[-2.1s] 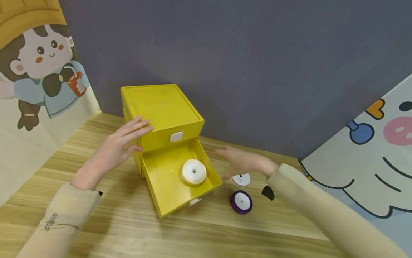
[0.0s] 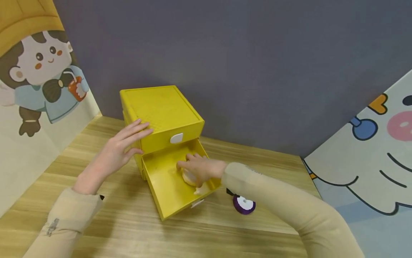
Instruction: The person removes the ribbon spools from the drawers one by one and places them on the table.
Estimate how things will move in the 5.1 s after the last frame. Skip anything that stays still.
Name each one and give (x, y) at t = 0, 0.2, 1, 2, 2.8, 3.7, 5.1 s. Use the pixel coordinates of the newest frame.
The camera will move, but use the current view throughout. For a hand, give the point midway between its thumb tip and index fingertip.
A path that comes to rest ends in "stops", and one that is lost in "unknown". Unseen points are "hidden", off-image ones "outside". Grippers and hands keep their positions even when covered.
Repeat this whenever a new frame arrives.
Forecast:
cream ribbon spool: (193, 175) (192, 169) (246, 158) (268, 179) (264, 181) (264, 183) (266, 183)
right hand: (188, 181) (192, 173) (248, 162) (269, 182) (263, 184) (259, 184) (231, 175)

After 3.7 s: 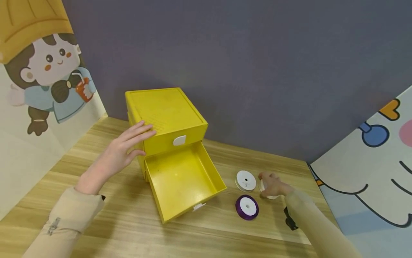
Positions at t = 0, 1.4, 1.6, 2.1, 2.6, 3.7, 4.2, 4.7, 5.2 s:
yellow plastic drawer with white handle: (185, 183) (185, 183) (185, 183) (185, 183) (184, 181) (182, 176) (180, 169) (177, 164) (176, 162)
right hand: (263, 189) (234, 179) (222, 187) (198, 216) (194, 218) (193, 195) (186, 181) (181, 172) (178, 164)

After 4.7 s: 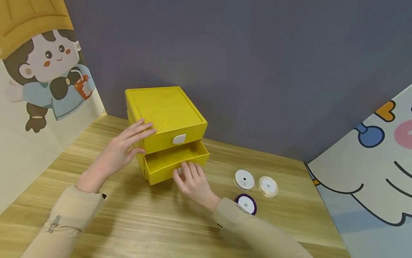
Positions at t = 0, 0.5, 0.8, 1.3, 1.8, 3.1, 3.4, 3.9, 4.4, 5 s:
yellow plastic drawer with white handle: (177, 163) (176, 160) (174, 159) (174, 156) stops
yellow plastic drawer with white handle: hidden hidden hidden (167, 167) (167, 167) (167, 167) (173, 163) (172, 165) (174, 169) (176, 175)
right hand: (181, 170) (178, 163) (176, 159) (174, 156) (173, 155) (171, 172) (171, 170) (170, 169) (172, 176) (178, 187)

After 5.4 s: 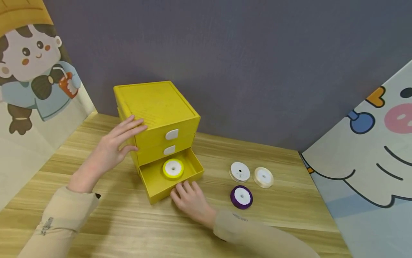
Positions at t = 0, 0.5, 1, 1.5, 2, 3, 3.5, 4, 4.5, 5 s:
yellow ribbon spool: (173, 169) (173, 169) (173, 169) (173, 169) (173, 169) (171, 171) (174, 172) (227, 162) (272, 181) (270, 195)
right hand: (177, 193) (181, 201) (185, 190) (173, 171) (163, 177) (166, 182) (171, 176) (223, 166) (266, 184) (267, 198)

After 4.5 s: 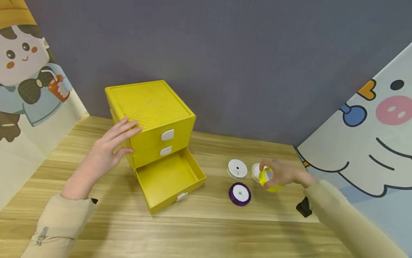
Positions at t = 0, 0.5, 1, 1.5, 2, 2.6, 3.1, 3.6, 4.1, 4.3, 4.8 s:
yellow ribbon spool: (270, 180) (269, 194) (266, 197) stops
right hand: (264, 182) (265, 197) (261, 200) (261, 199) (257, 178) (224, 182) (198, 197) (182, 212) (182, 207) (181, 205) (178, 193)

